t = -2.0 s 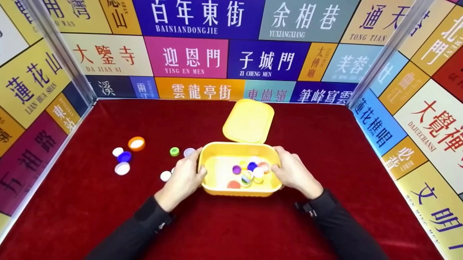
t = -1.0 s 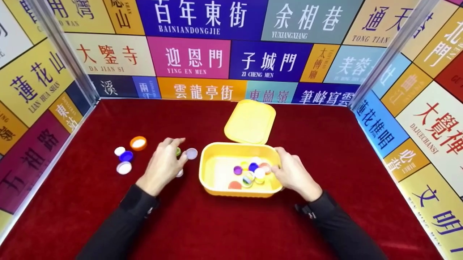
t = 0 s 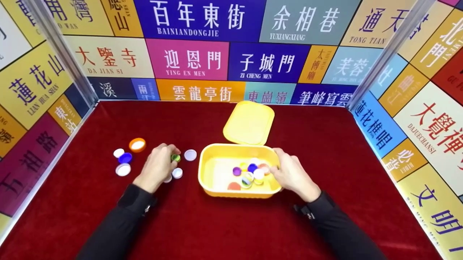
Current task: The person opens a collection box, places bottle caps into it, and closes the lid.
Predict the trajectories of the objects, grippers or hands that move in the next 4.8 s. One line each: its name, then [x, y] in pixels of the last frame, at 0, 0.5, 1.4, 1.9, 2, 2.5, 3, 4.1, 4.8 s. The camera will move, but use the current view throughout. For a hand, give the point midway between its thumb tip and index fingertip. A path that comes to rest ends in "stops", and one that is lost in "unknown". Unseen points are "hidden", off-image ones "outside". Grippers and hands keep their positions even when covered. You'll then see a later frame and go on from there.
green bottle cap: [176, 157] [179, 153] [208, 163] [210, 176] stops
left hand: [182, 154] [185, 150] [216, 161] [217, 164] [217, 164] [216, 161] [205, 148] [200, 160] [199, 153]

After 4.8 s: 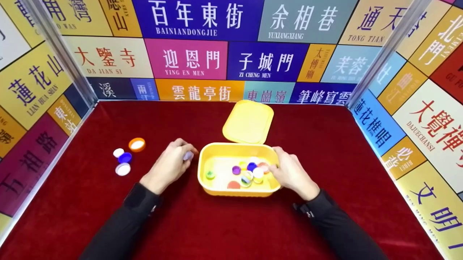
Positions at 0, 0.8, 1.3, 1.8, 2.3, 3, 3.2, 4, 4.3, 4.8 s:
pale pinkish-white bottle cap: [188, 155] [205, 159] [214, 169] [219, 185] stops
left hand: [198, 152] [216, 155] [224, 166] [224, 166] [223, 163] [207, 151] [203, 153] [188, 172] [189, 171] [191, 165]

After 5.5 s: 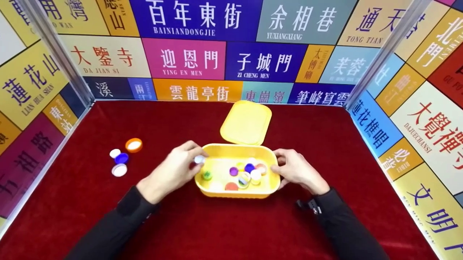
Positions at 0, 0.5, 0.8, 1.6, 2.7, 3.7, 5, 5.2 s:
white bottle cap: [199, 159] [217, 168] [220, 176] stops
white bottle cap: [163, 178] [163, 178] [163, 178] [163, 178] [163, 178] [167, 176] [212, 161] [216, 164]
left hand: [211, 157] [227, 168] [230, 166] [220, 160] [182, 169] [177, 174] [223, 161] [226, 163]

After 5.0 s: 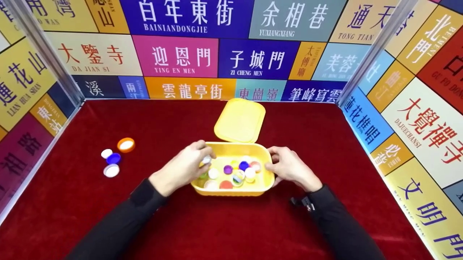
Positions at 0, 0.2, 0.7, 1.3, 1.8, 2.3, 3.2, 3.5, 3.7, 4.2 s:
orange bottle cap with white liner: [126, 145] [126, 145] [126, 145] [126, 145] [126, 145] [129, 145] [134, 145] [135, 145] [140, 143] [166, 143]
left hand: [216, 159] [220, 161] [220, 161] [214, 153] [190, 140] [157, 134] [141, 141] [143, 141] [149, 139] [177, 137]

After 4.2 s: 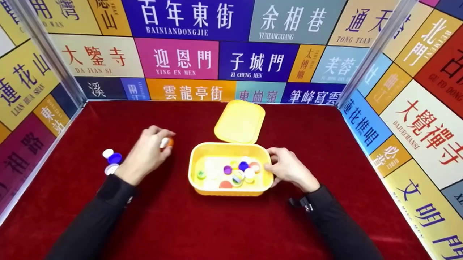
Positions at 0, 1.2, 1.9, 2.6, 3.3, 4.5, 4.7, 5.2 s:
orange bottle cap with white liner: [166, 143] [219, 172] stops
small white bottle cap: [108, 153] [108, 153] [108, 153] [108, 153] hidden hidden hidden [146, 144]
left hand: [177, 137] [227, 164] [214, 161] [179, 137] [128, 139] [126, 145] [131, 143] [158, 141]

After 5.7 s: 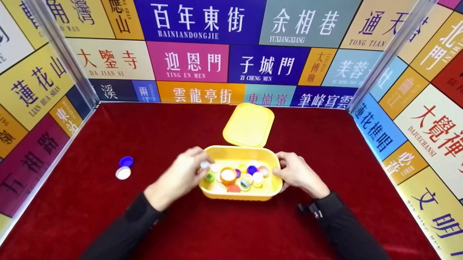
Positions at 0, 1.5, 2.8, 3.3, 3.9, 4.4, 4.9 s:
blue bottle cap: [126, 162] [126, 162] hidden hidden [138, 154] [168, 149] [207, 165]
left hand: [215, 162] [184, 145] [139, 155] [137, 156] [145, 154] [178, 144] [217, 163]

